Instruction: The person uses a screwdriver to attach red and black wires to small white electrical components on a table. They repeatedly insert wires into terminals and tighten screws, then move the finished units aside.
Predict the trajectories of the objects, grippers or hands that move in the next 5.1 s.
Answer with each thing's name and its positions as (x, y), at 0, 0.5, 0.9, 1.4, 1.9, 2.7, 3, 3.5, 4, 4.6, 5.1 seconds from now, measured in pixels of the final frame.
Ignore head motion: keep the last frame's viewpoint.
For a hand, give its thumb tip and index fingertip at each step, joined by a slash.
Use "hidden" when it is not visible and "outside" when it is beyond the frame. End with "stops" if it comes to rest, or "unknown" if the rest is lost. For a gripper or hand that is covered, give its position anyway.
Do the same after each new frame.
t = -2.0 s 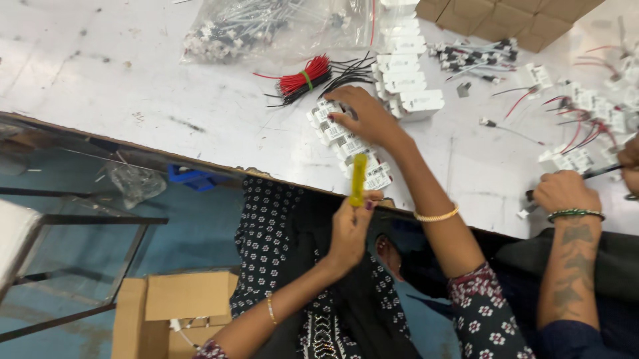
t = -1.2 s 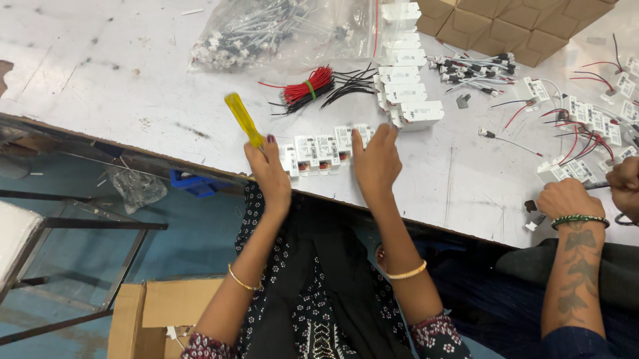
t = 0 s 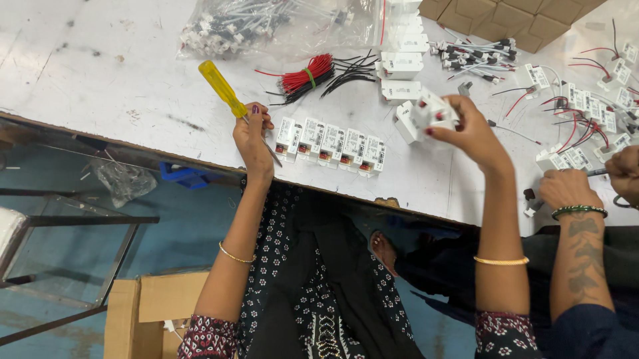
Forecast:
yellow-handled screwdriver: (235, 104) (234, 106) (236, 106) (237, 105) (238, 105) (242, 107) (247, 117) (299, 112) (326, 85) (536, 29) (384, 30)
white driver module: (289, 137) (289, 137) (289, 137) (289, 137) (289, 137) (289, 137) (288, 138) (315, 135) (336, 119) (328, 119) (321, 119)
white driver module: (310, 138) (310, 138) (310, 138) (310, 138) (310, 138) (310, 138) (312, 138) (332, 135) (351, 125) (365, 139) (341, 124)
white driver module: (332, 144) (332, 144) (332, 144) (332, 144) (332, 144) (332, 144) (334, 146) (352, 141) (368, 135) (377, 147) (357, 135)
white driver module: (351, 149) (351, 149) (351, 149) (351, 149) (351, 149) (351, 149) (354, 150) (370, 146) (382, 144) (385, 153) (368, 142)
white driver module: (372, 155) (372, 155) (372, 155) (372, 155) (372, 155) (372, 155) (374, 155) (390, 153) (400, 155) (400, 162) (382, 151)
white driver module: (427, 112) (415, 155) (408, 174) (395, 174) (393, 161) (393, 161) (395, 161) (409, 159) (415, 165) (412, 171) (397, 162)
white driver module: (441, 113) (444, 151) (423, 149) (399, 143) (433, 139) (415, 165) (421, 162) (435, 168) (443, 180) (436, 184) (429, 179)
left hand: (254, 109)/(264, 109) (254, 109)/(264, 113) (257, 110)/(264, 111) (257, 109)/(264, 109) (258, 110)/(264, 108) (263, 111)/(269, 112) (268, 125)/(268, 124) (311, 128)/(308, 129) (331, 96)/(328, 97) (544, 34)/(509, 69) outside/(374, 43)
right hand: (430, 134)/(439, 104) (444, 133)/(428, 143) (406, 143)/(414, 166) (386, 138)/(403, 156) (421, 156)/(426, 138) (408, 138)/(426, 161) (414, 178)/(424, 153) (426, 194)/(432, 154) (439, 203)/(439, 166) (427, 204)/(428, 165) (430, 200)/(425, 162)

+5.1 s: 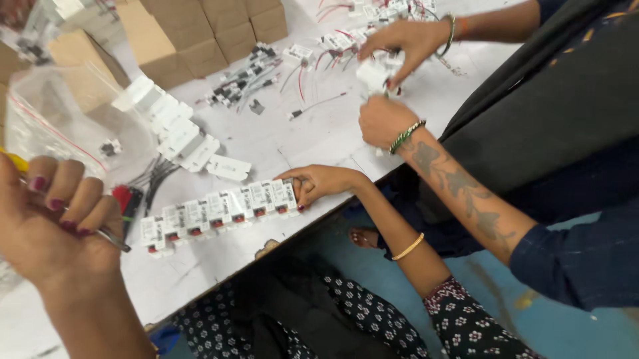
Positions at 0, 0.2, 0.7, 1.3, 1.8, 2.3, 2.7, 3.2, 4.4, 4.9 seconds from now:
yellow-handled screwdriver: (35, 177) (52, 180) (275, 229) (288, 195) (278, 197) (260, 244) (220, 310) (189, 354) (82, 315) (54, 312)
white driver module: (153, 234) (154, 234) (150, 220) (144, 228) (141, 227) (135, 211) (133, 223) (148, 236) (203, 198) (217, 192)
white driver module: (174, 222) (175, 221) (174, 208) (165, 216) (168, 216) (166, 211) (164, 227) (178, 242) (217, 206) (234, 199)
white driver module: (196, 217) (197, 216) (197, 204) (190, 212) (192, 215) (184, 217) (177, 234) (188, 259) (209, 226) (220, 220)
white driver module: (218, 209) (220, 210) (221, 198) (214, 205) (215, 210) (207, 217) (199, 240) (203, 271) (203, 247) (210, 243)
white driver module: (238, 204) (241, 204) (243, 196) (235, 203) (235, 208) (227, 223) (216, 253) (212, 288) (188, 273) (192, 268)
white driver module: (261, 198) (262, 199) (267, 194) (259, 201) (257, 206) (248, 229) (234, 265) (221, 306) (176, 296) (176, 292)
white driver module: (283, 195) (284, 195) (284, 196) (273, 203) (272, 212) (266, 242) (245, 292) (223, 337) (124, 324) (111, 318)
left hand: outside/(29, 198) (24, 184)/(61, 217) (308, 228)/(278, 234) (311, 204)/(276, 209) (294, 208)/(267, 212) (278, 250)/(246, 256) (259, 296)/(242, 296) (234, 347)/(220, 337) (119, 331)/(116, 325) (99, 320)/(73, 339)
right hand: (304, 207)/(276, 181) (302, 206)/(275, 179) (303, 208)/(287, 182) (152, 225)/(123, 224) (156, 226)/(130, 221) (149, 219)/(123, 203) (129, 234)/(108, 215) (140, 242)/(126, 219) (212, 197)/(205, 177) (220, 225)/(196, 189)

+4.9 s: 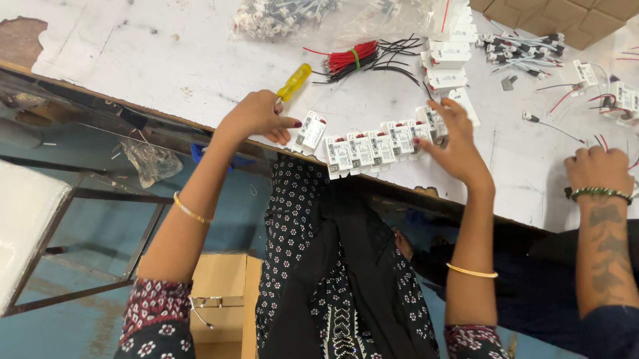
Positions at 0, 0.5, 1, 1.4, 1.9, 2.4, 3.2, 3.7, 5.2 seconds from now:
yellow-handled screwdriver: (286, 92) (328, 115) (324, 97) (485, 122) (539, 127) (527, 149) (508, 163) (517, 180) (577, 149)
white driver module: (431, 120) (441, 127) (439, 139) (464, 140) stops
white driver module: (380, 147) (383, 145) (378, 136) (385, 133) stops
white driver module: (359, 151) (362, 149) (356, 130) (362, 129) stops
white driver module: (338, 156) (341, 154) (338, 127) stops
white driver module: (310, 132) (317, 120) (320, 120) stops
bunch of short black wires: (395, 56) (395, 56) (395, 56) (395, 56) (395, 56) (395, 56) (415, 55) (440, 46) (421, 166)
left hand: (299, 125)/(276, 120) (338, 177)/(317, 119) (337, 136)/(318, 94) (466, 178)/(458, 156) (456, 117)/(452, 116) (442, 52)/(459, 23) (406, 70)/(414, 62) (448, 64)/(440, 53) (431, 165)/(426, 161)
right hand: (417, 145)/(432, 105) (411, 159)/(419, 118) (406, 159)/(428, 119) (495, 123)/(494, 102) (539, 103)/(532, 108) (525, 126)/(518, 129) (503, 144)/(497, 147) (515, 157)/(510, 160) (607, 129)/(574, 145)

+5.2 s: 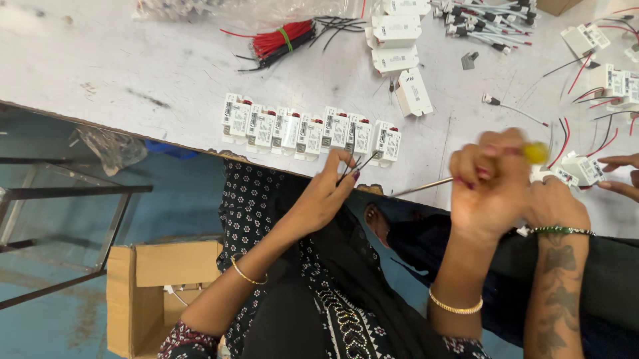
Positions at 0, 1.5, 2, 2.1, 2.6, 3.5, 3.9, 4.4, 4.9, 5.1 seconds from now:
yellow-handled screwdriver: (489, 168) (465, 178) (459, 173) (458, 172) (460, 171) (418, 150) (415, 162) (432, 160) stops
white driver module: (358, 136) (358, 136) (358, 136) (358, 136) (358, 136) (358, 136) (363, 147) stops
bunch of short black wires: (357, 166) (361, 155) (360, 148) (361, 148) (370, 152) (294, 149) (304, 156) (315, 159) stops
left hand: (352, 174)/(349, 169) (369, 171)/(360, 160) (369, 167)/(364, 160) (370, 167)/(365, 162) (375, 169)/(367, 166) (310, 154)/(310, 150) (326, 160)/(326, 150) (342, 168)/(342, 163) stops
right hand: (519, 148)/(488, 161) (559, 177)/(487, 194) (546, 163)/(487, 188) (541, 160)/(486, 187) (541, 160)/(486, 185) (483, 136)/(442, 162) (464, 148)/(436, 173) (498, 145)/(457, 171) stops

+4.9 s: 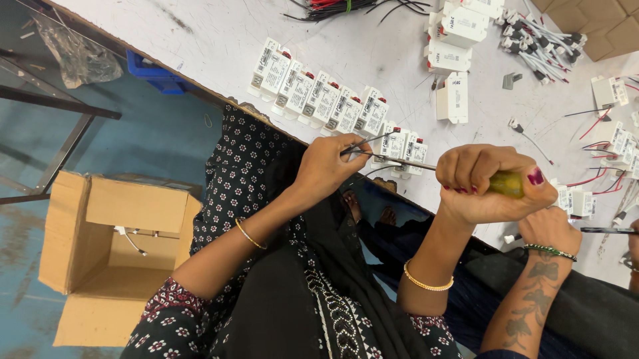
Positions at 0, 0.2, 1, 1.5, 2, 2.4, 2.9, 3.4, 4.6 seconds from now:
yellow-handled screwdriver: (467, 176) (469, 176) (486, 176) (433, 150) (393, 159) (384, 177) (407, 183) (476, 207) (468, 184)
bunch of short black wires: (359, 146) (361, 145) (340, 141) (358, 143) (359, 160) (361, 171) (361, 171) (357, 163) (368, 152)
left hand: (367, 156)/(367, 150) (367, 156)/(366, 149) (362, 150)/(364, 140) (367, 168)/(372, 159) (312, 140)/(325, 125) (347, 183)/(348, 184) (367, 188)/(364, 180) (363, 173)/(359, 169) (372, 162)/(368, 156)
right hand: (551, 184)/(485, 193) (548, 182)/(490, 192) (546, 163)/(495, 162) (401, 144)/(400, 136) (368, 156)/(370, 153) (359, 178)/(361, 171) (378, 182)/(376, 178) (574, 215)/(500, 226) (542, 186)/(493, 204)

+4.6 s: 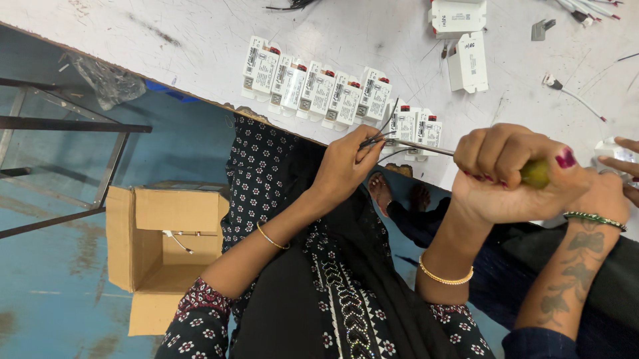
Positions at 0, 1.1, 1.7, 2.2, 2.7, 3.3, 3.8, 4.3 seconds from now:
yellow-handled screwdriver: (484, 163) (482, 157) (435, 132) (437, 165) (448, 171) (439, 170) (435, 172) (412, 146)
white driver module: (373, 96) (373, 96) (373, 96) (367, 127) (373, 129) stops
bunch of short black wires: (374, 138) (387, 136) (351, 133) (314, 130) (324, 148) (327, 151) (333, 153) (291, 145)
left hand: (380, 148)/(376, 142) (389, 144)/(382, 140) (343, 140)/(351, 142) (314, 136)/(320, 120) (340, 151)/(340, 141) (342, 150)/(341, 142) (346, 154)/(347, 145) (300, 142)/(313, 141)
right hand: (575, 158)/(517, 182) (564, 151)/(508, 178) (501, 116)/(461, 148) (482, 156)/(462, 178) (507, 164)/(476, 189) (494, 163)/(470, 186) (490, 163)/(465, 186) (486, 137)/(443, 164)

